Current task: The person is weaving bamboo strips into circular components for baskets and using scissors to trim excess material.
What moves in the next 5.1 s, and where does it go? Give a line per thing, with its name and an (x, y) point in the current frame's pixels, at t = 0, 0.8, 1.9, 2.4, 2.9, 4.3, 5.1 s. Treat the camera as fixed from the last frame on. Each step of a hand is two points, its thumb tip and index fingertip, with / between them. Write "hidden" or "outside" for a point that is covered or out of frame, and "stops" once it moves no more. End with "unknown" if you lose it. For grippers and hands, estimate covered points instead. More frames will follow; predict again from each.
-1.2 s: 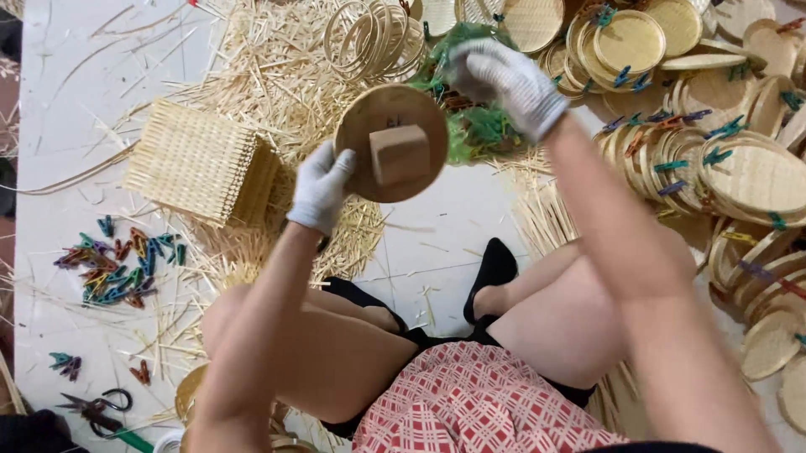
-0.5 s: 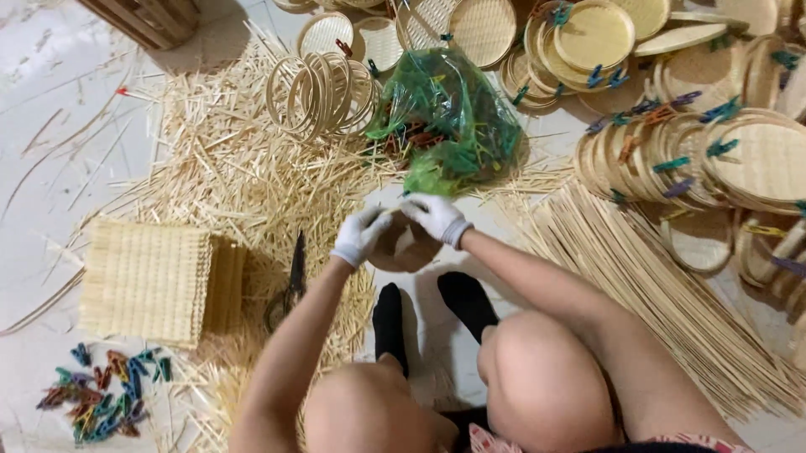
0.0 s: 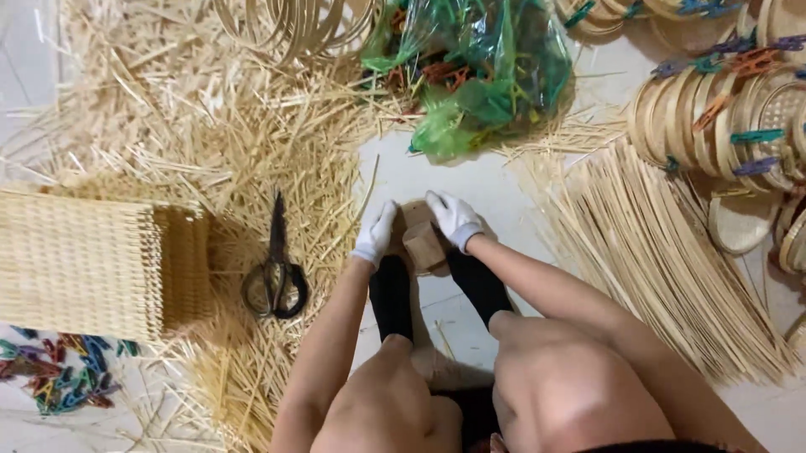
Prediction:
round wooden mold with block handle: (419, 235) (420, 229) (285, 176) stops
small round woven bamboo tray: (419, 235) (420, 231) (420, 234) (419, 236) (415, 214) (417, 237) (421, 222)
left hand: (392, 204)/(397, 201) (399, 206)/(389, 197) (371, 206)/(371, 194) (378, 220)/(376, 218) (380, 224)/(374, 215) (389, 213)/(387, 210) (385, 203)/(382, 196)
right hand: (428, 195)/(432, 199) (429, 191)/(427, 190) (404, 192)/(407, 191) (416, 192)/(419, 191) (451, 201)/(455, 194) (408, 198)/(411, 195) (623, 210)/(640, 197)

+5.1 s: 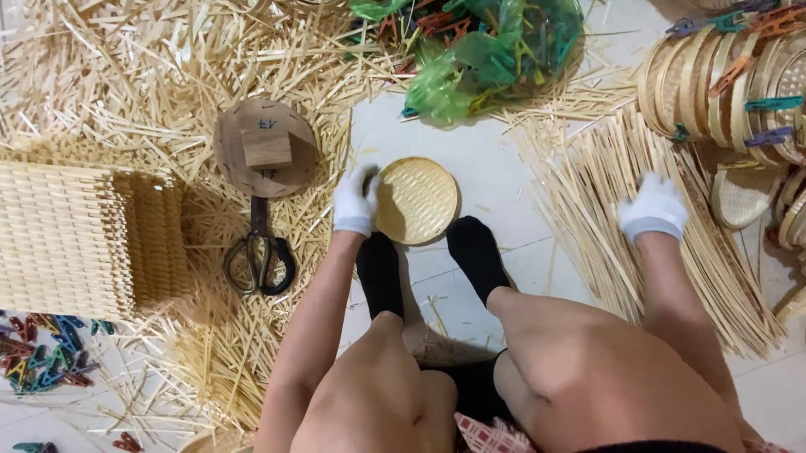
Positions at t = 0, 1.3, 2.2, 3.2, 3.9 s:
small round woven bamboo tray: (414, 200) (415, 203) (416, 216) stops
long thin bamboo strip: hidden (539, 246) (499, 167) (493, 153) (440, 179)
left hand: (375, 179)/(372, 171) (379, 194)/(374, 188) (379, 203)/(375, 198) (393, 192)/(389, 182) (389, 190)/(389, 183)
right hand: (625, 189)/(642, 175) (537, 239)/(542, 222) (432, 177)/(433, 171) (421, 175)/(425, 171) (422, 181)/(420, 175)

